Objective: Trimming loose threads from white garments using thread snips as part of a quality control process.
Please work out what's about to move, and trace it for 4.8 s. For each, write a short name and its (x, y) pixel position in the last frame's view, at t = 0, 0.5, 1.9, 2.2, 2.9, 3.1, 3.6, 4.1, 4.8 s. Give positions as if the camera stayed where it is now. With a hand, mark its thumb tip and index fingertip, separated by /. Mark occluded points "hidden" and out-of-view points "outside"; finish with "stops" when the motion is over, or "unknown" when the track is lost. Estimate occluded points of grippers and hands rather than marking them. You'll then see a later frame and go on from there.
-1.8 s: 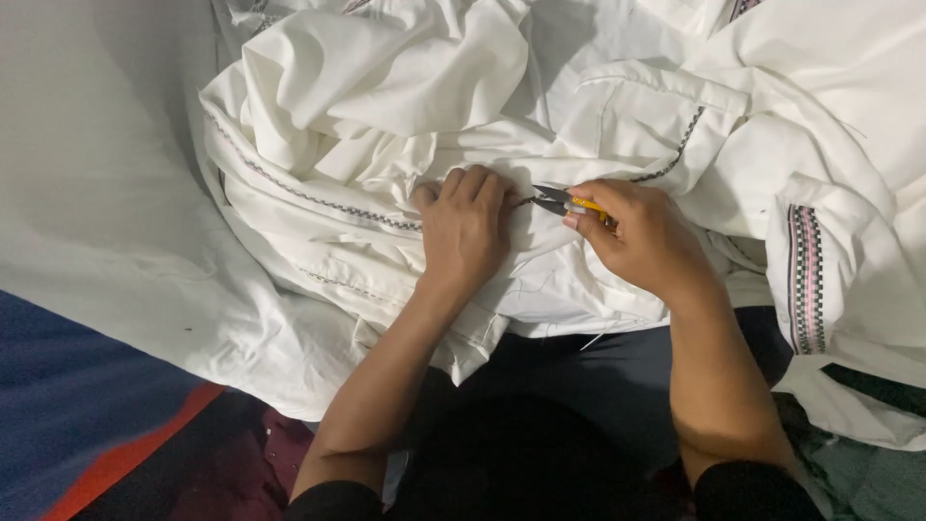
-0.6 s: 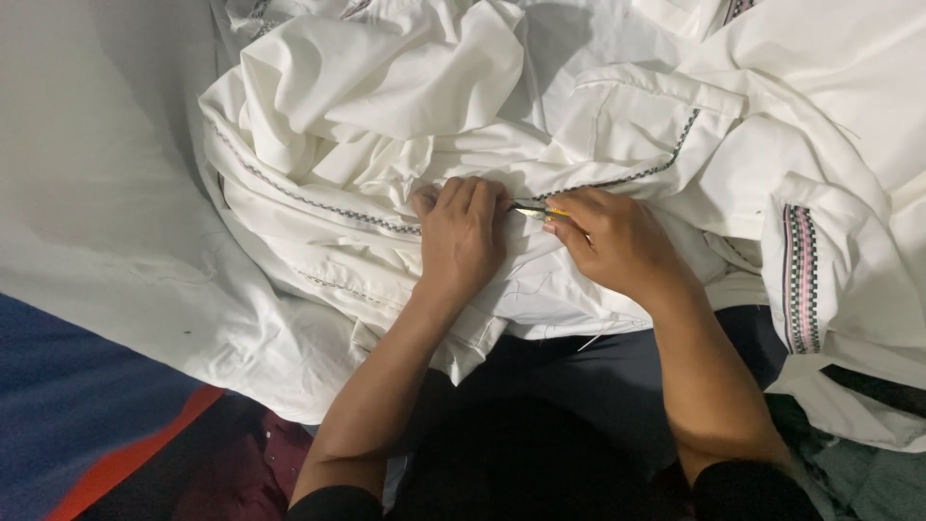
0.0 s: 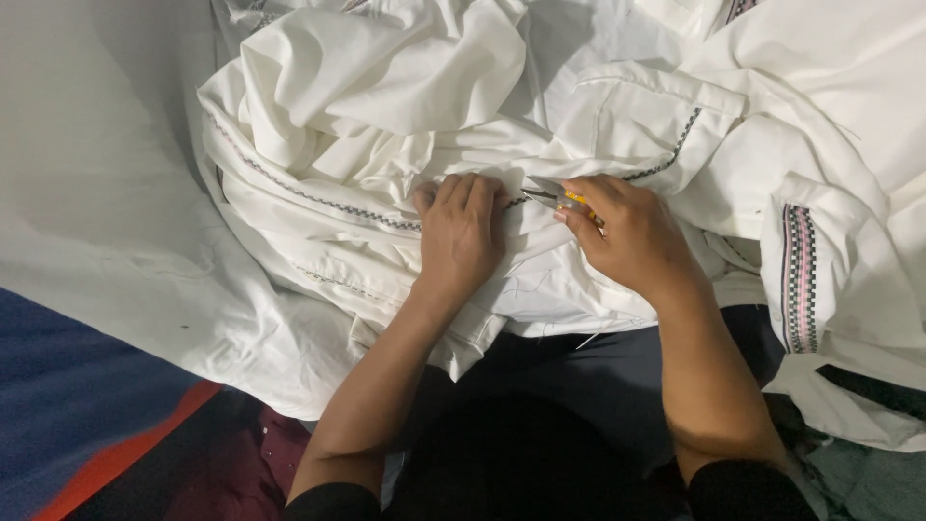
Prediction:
yellow-handled thread snips: (566, 198) (547, 213) (607, 166) (572, 192) (537, 212) (534, 215) (539, 216) (523, 220) (543, 233)
white shirt with embroidered trim: (463, 166) (462, 166) (461, 163) (461, 166) (461, 166) (460, 166) (456, 169) (457, 168) (444, 174)
left hand: (504, 194)/(499, 199) (500, 195)/(496, 197) (492, 223)/(491, 227) (495, 202)/(496, 202) (489, 204)/(493, 208) (486, 204)/(493, 207) (485, 203)/(487, 206) (485, 204)/(489, 210) (535, 321)/(520, 312)
right hand: (564, 210)/(563, 188) (551, 225)/(548, 204) (593, 178)/(600, 158) (562, 205)/(566, 180) (540, 226)/(539, 208) (539, 226)/(539, 211) (536, 231)/(537, 207) (528, 230)/(529, 220) (510, 260)/(513, 209)

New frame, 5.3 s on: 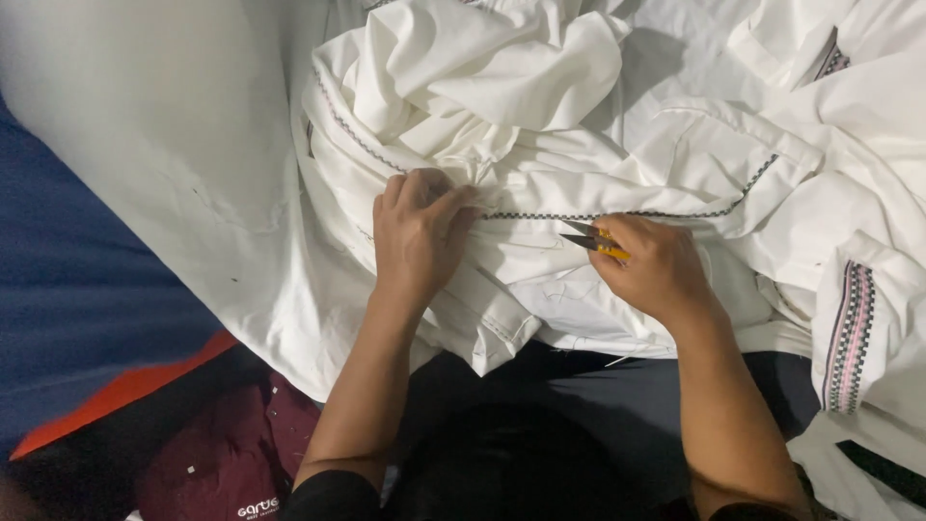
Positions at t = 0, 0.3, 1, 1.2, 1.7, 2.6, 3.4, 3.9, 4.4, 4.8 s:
yellow-handled thread snips: (599, 242) (583, 248) (503, 252) (475, 242) (464, 233) (524, 210) (505, 222) (509, 220) (519, 210) (522, 208)
white shirt with embroidered trim: (514, 174) (515, 177) (503, 183) (494, 185) (487, 182) (487, 177) (485, 176) (490, 169) (492, 159) (492, 159)
left hand: (469, 208)/(469, 196) (440, 192)/(442, 196) (412, 212)/(424, 220) (409, 215)/(421, 222) (413, 220)/(421, 225) (358, 233)/(399, 264) (441, 213)/(439, 198) (473, 206)/(443, 172) (483, 196)/(454, 167) (484, 198)/(458, 165)
right hand: (601, 243)/(597, 228) (589, 253)/(581, 239) (500, 266)/(501, 234) (477, 255)/(480, 223) (468, 245)/(469, 218) (512, 221)/(523, 193) (477, 216)/(486, 200) (490, 212)/(493, 219) (498, 204)/(503, 212) (500, 204)/(504, 210)

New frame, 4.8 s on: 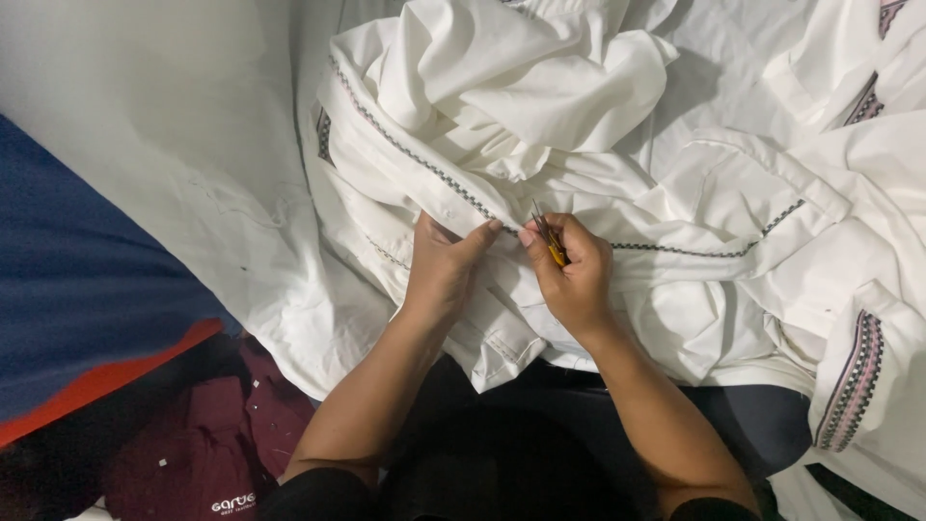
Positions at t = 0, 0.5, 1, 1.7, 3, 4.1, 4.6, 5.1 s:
yellow-handled thread snips: (548, 237) (564, 235) (608, 232) (615, 246) (533, 258) (532, 257) (547, 258) (545, 260)
left hand: (511, 225)/(482, 184) (500, 220)/(489, 200) (470, 206)/(490, 205) (481, 214)/(486, 200) (498, 221)/(488, 214) stops
right hand: (526, 232)/(529, 237) (544, 227)/(541, 233) (582, 224)/(576, 233) (592, 230)/(590, 238) (524, 266)/(539, 232) (523, 263)/(537, 234) (532, 258)/(537, 231) (512, 258)/(552, 221)

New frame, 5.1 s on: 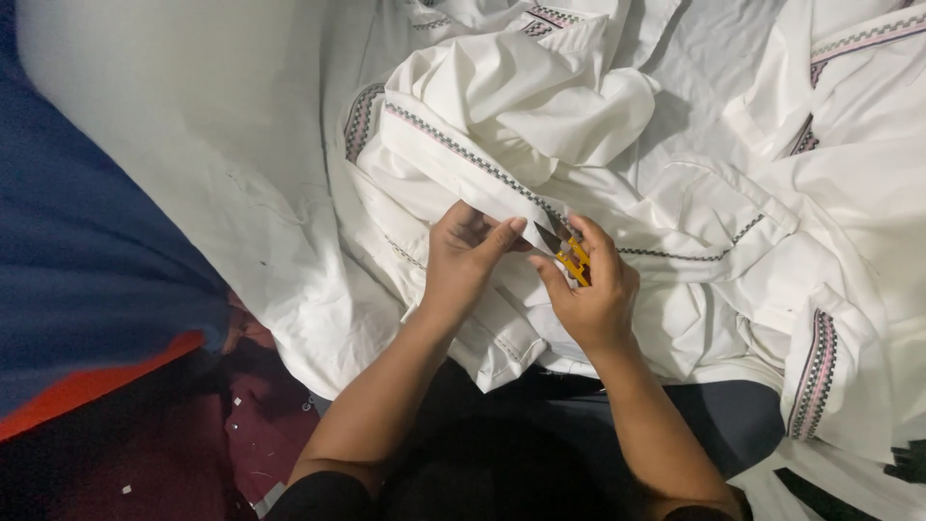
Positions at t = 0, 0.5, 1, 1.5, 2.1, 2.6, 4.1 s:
yellow-handled thread snips: (566, 249) (619, 262) (578, 252) (536, 231) (574, 231) (612, 287) (627, 214)
left hand: (520, 223)/(510, 216) (487, 194)/(502, 215) (489, 204)/(505, 217) (490, 205)/(505, 218) (496, 206)/(511, 219) (475, 200)/(465, 173) (485, 203)/(487, 172)
right hand: (535, 247)/(572, 214) (618, 238)/(614, 243) (566, 258)/(585, 226) (534, 239)/(545, 202) (538, 234)/(586, 183) (616, 266)/(606, 263) (608, 190)/(597, 206)

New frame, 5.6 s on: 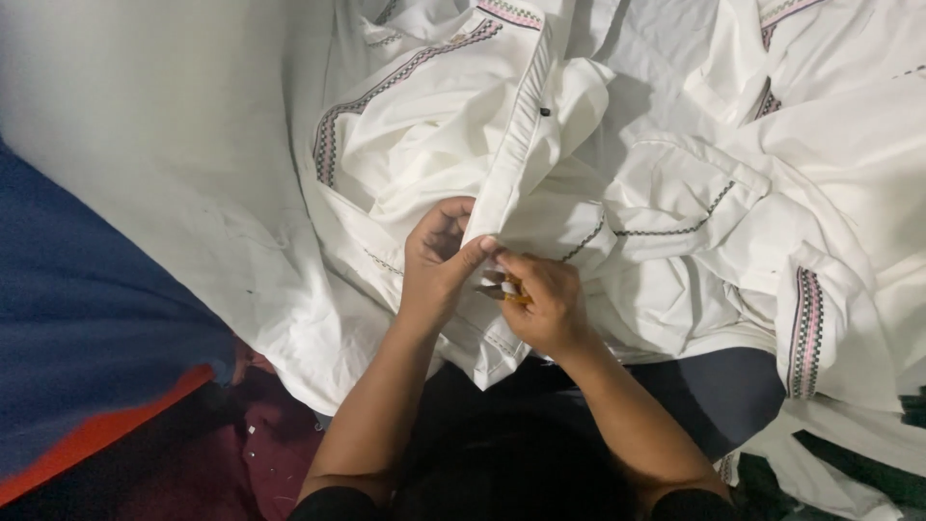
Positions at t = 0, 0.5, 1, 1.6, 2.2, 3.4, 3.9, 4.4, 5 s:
yellow-handled thread snips: (505, 292) (564, 274) (605, 221) (674, 175) (743, 181) (704, 201) (831, 218) (593, 283) (688, 198)
white shirt with embroidered trim: (506, 181) (504, 185) (522, 196) (541, 197) (551, 199) (528, 124) (626, 83) (474, 144) (498, 155)
left hand: (493, 237)/(482, 206) (429, 220)/(427, 190) (586, 311)/(607, 288) (630, 327)/(648, 319) (637, 341)/(659, 327) unknown
right hand: (502, 272)/(492, 259) (551, 271)/(533, 266) (560, 239)/(578, 202) (635, 177)/(631, 185) (710, 172)/(704, 175) (656, 189)/(665, 186) (766, 196)/(794, 180) (578, 301)/(565, 268) (651, 212)/(636, 191)

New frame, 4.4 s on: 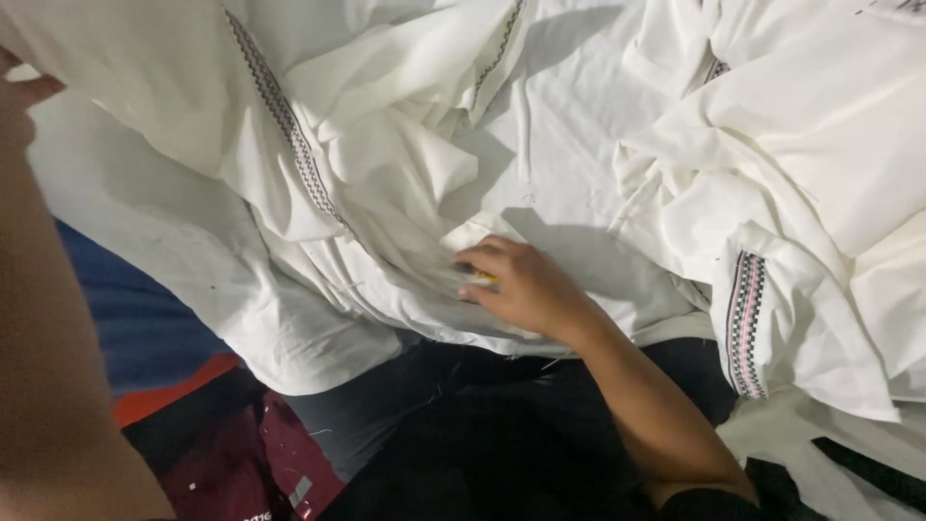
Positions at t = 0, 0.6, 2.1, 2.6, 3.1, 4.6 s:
yellow-handled thread snips: (483, 276) (561, 187) (471, 247) (493, 228) (480, 239) (439, 287)
white shirt with embroidered trim: (347, 152) (361, 161) (363, 193) stops
left hand: outside (447, 322)/(441, 227) (411, 383)/(429, 363) (375, 324)/(399, 305) (417, 274)/(403, 243) (401, 277)/(408, 275)
right hand: (466, 295)/(455, 263) (521, 204)/(516, 183) (435, 266)/(452, 243) (457, 240)/(466, 227) (447, 254)/(456, 236) (444, 290)/(441, 308)

